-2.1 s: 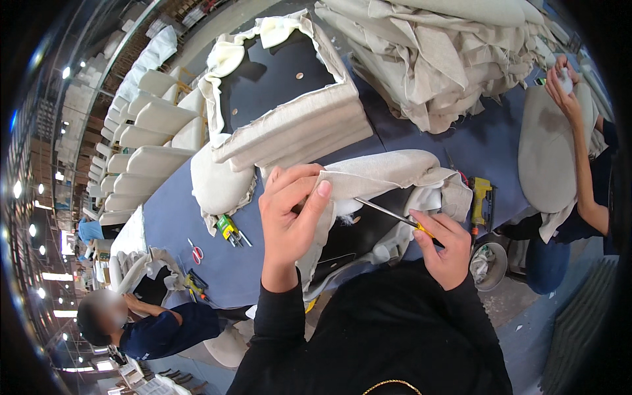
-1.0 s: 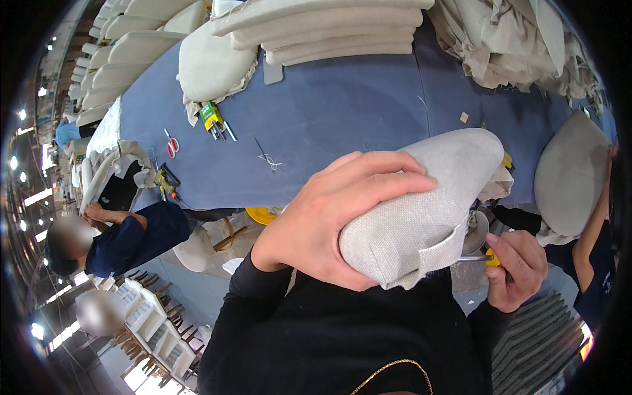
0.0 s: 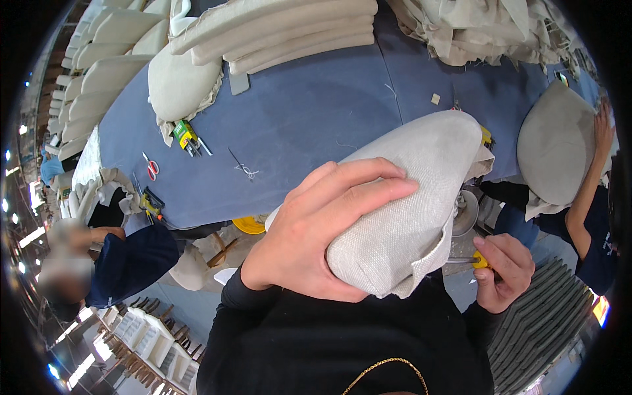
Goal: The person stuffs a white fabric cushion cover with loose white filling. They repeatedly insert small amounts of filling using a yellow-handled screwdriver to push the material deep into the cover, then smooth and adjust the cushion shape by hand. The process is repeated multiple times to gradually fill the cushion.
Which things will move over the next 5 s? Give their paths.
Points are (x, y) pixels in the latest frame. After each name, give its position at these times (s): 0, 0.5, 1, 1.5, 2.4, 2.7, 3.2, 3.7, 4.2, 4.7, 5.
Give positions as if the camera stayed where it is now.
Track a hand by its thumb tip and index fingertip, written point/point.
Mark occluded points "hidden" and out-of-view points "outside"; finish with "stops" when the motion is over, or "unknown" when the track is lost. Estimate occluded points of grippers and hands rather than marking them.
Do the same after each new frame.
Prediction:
beige fabric-covered cushion: (407, 205) (404, 198) (369, 142) (385, 141) (435, 188) (462, 198) (447, 199) (432, 203) (409, 251) (409, 251) (410, 160)
yellow-handled screwdriver: (474, 260) (470, 251) (473, 212) (452, 193) (517, 208) (523, 211) (517, 226) (537, 237) (572, 143) outside (289, 11)
left hand: (369, 274)/(411, 184) (365, 271)/(405, 181) (317, 201)/(321, 108) (339, 202)/(350, 97) (390, 267)/(431, 209) (417, 272)/(467, 237) (440, 284)/(497, 223) (407, 271)/(447, 211) (470, 196)/(470, 121) (461, 30)/outside (336, 64)/(320, 21)
right hand: (471, 268)/(478, 237) (467, 265)/(474, 232) (474, 223)/(478, 198) (452, 205)/(459, 179) (491, 199)/(486, 197) (507, 210)/(483, 175) (494, 217)/(485, 187) (519, 242)/(506, 211) (553, 113)/(494, 54) (442, 277)/(490, 185) (445, 200)/(465, 165)

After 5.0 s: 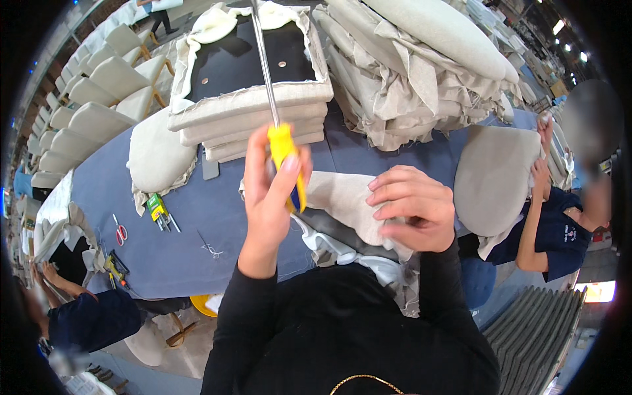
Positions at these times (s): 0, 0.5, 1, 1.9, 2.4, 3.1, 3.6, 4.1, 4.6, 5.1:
beige fabric-covered cushion: (346, 217) (339, 200) (333, 203) (339, 234) (339, 236) (335, 233) (332, 234) (334, 232) (338, 232) (346, 232)
yellow-handled screwdriver: (276, 123) (333, 239) (325, 243) (283, 288) (279, 285) (275, 294) (271, 291) (275, 292) (266, 299) (244, 299)
left hand: (300, 159)/(292, 131) (336, 252)/(336, 236) (330, 253)/(328, 235) (288, 299)/(292, 279) (284, 297)/(288, 280) (277, 306)/(275, 288) (278, 305)/(281, 286) (280, 307)/(283, 284) (272, 314)/(274, 294) (243, 305)/(247, 295)
right hand: (373, 239)/(380, 211) (383, 159)/(383, 154) (381, 201)/(377, 180) (382, 293)/(377, 243) (378, 298)/(380, 244) (369, 294)/(377, 247) (369, 293)/(380, 257) (372, 294)/(381, 254) (372, 304)/(379, 246) (379, 289)/(383, 250)

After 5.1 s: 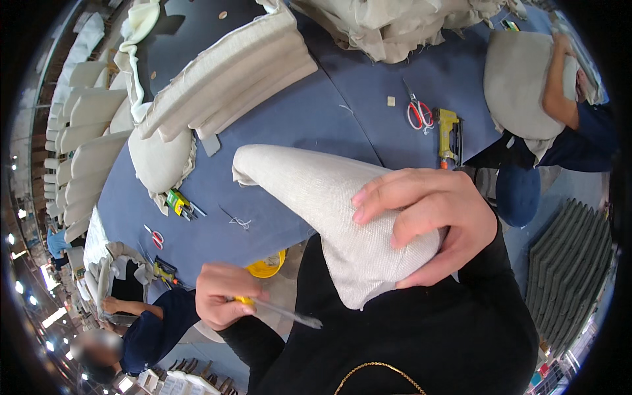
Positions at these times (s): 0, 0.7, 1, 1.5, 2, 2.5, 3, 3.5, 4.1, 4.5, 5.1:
beige fabric-covered cushion: (341, 212) (380, 210) (380, 210) (380, 210) (380, 210) (380, 210) (343, 187) (304, 172) (316, 167) (317, 167) (323, 171)
yellow-handled screwdriver: (255, 301) (453, 99) (492, 88) (474, 93) (377, 73) (352, 71) (308, 49) (306, 200) (326, 215) (341, 212) (322, 224)
wad of white filling: hidden hidden hidden (428, 65) (498, 23) (439, 65) hidden hidden hidden hidden hidden
left hand: (253, 311)/(259, 293) (432, 142)/(423, 43) (335, 77)/(318, 13) (441, 117)/(401, 29) (387, 102)/(369, 98) (393, 85)/(383, 97) (345, 60)/(330, 51) (342, 204)/(342, 190) (335, 222)/(327, 207) (347, 222)/(341, 203) (327, 228)/(324, 216)
right hand: (399, 276)/(393, 240) (438, 88)/(393, 69) (499, 62)/(435, 39) (433, 51)/(418, 55) (509, 26)/(507, 14) (449, 50)/(445, 56) (384, 226)/(372, 163) (369, 121)/(375, 116) (383, 126)/(388, 110) (396, 146)/(399, 126) (414, 126)/(405, 121)

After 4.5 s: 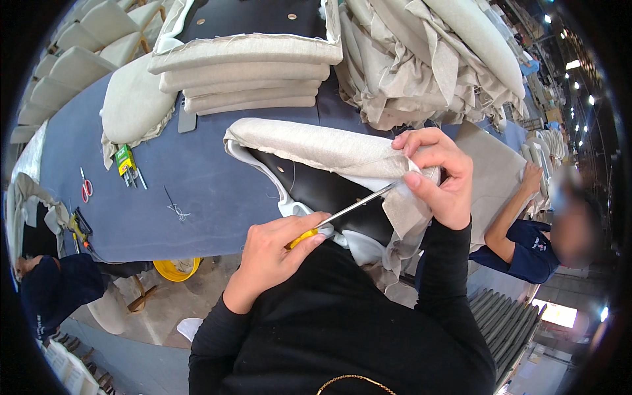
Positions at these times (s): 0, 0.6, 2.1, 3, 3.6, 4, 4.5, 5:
beige fabric-covered cushion: (334, 176) (337, 181) (337, 212) (336, 219) (333, 219) (330, 220) (326, 224) (322, 225)
yellow-handled screwdriver: (318, 226) (301, 230) (283, 272) (282, 279) (281, 286) (281, 289) (271, 290) (268, 284)
left hand: (320, 237)/(321, 218) (304, 235)/(305, 223) (289, 287)/(290, 260) (290, 294)/(288, 269) (292, 302)/(282, 276) (289, 304)/(285, 278) (281, 305)/(280, 278) (278, 301)/(273, 274)
right hand: (401, 183)/(409, 170) (419, 174)/(412, 169) (388, 277)/(411, 238) (386, 285)/(417, 239) (385, 283)/(418, 235) (382, 284)/(416, 235) (382, 290)/(412, 234) (377, 293)/(417, 210)

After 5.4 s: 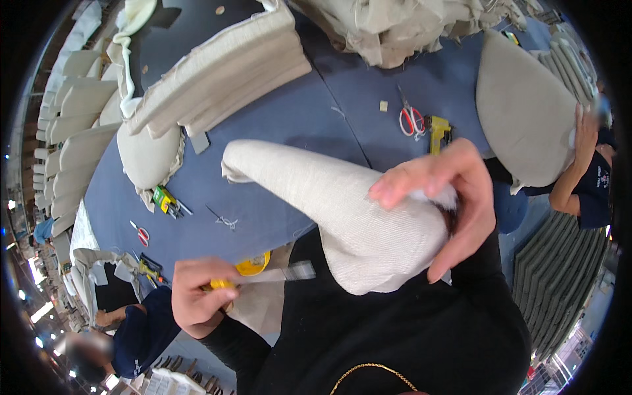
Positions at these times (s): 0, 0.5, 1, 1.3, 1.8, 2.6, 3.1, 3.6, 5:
beige fabric-covered cushion: (344, 209) (342, 217) (342, 217) (342, 217) (340, 203) (318, 172) (323, 169) (324, 164) (338, 198)
yellow-handled screwdriver: (235, 281) (334, 109) (241, 105) (285, 90) (233, 144) (306, 197) (315, 218) (302, 215) (291, 272)
wad of white filling: (439, 196) (440, 114) (432, 60) (440, 183) (420, 243) (409, 153) (431, 124) (439, 135) (439, 243)
left hand: (243, 290)/(237, 278) (366, 117)/(348, 114) (295, 92)/(295, 109) (329, 87)/(327, 79) (268, 133)/(262, 125) (325, 193)/(313, 185) (313, 223)/(314, 219) (301, 219)/(300, 213) (294, 274)/(289, 266)
right hand: (417, 266)/(415, 172) (364, 84)/(321, 77) (432, 67)/(420, 70) (423, 183)/(407, 168) (385, 234)/(358, 221) (348, 164)/(349, 148) (371, 134)/(376, 123) (374, 126)/(368, 123) (399, 268)/(386, 232)

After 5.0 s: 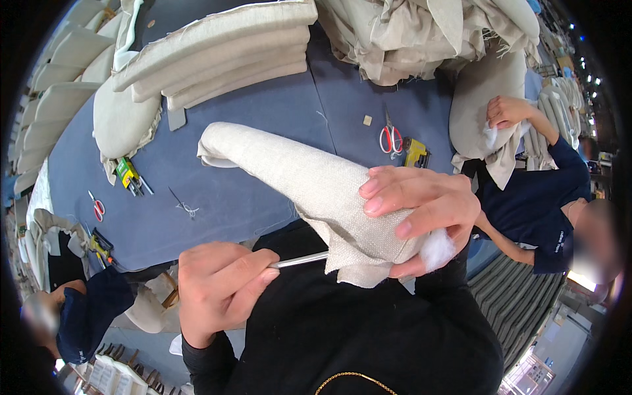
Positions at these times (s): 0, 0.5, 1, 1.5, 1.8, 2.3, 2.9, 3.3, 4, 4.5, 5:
beige fabric-covered cushion: (326, 197) (320, 202) (323, 196) (321, 198) (321, 198) (314, 202) (302, 212) (303, 215) (355, 194) (347, 189) (370, 216)
yellow-handled screwdriver: (274, 266) (274, 266) (262, 267) (276, 273) (265, 281) (269, 291) (272, 309) (277, 312) (281, 144) (347, 80) (302, 151)
wad of white filling: (436, 249) (433, 262) (443, 250) (437, 254) (435, 252) (424, 263) (411, 280) (412, 284) (453, 152) (393, 81) (359, 162)
left hand: (275, 268)/(272, 259) (276, 272)/(270, 257) (263, 271)/(259, 261) (274, 277)/(271, 267) (264, 285)/(262, 274) (270, 294)/(269, 285) (271, 313)/(268, 305) (275, 317)/(273, 308) (318, 158)/(300, 147) (381, 97)/(363, 84) (344, 160)/(326, 170)
right hand: (388, 272)/(396, 232) (386, 282)/(391, 249) (395, 272)/(404, 237) (394, 282)/(405, 235) (388, 279)/(410, 204) (379, 291)/(386, 227) (366, 299)/(373, 248) (368, 304)/(368, 245) (424, 160)/(384, 154) (375, 201)/(375, 110) (381, 191)/(363, 135)

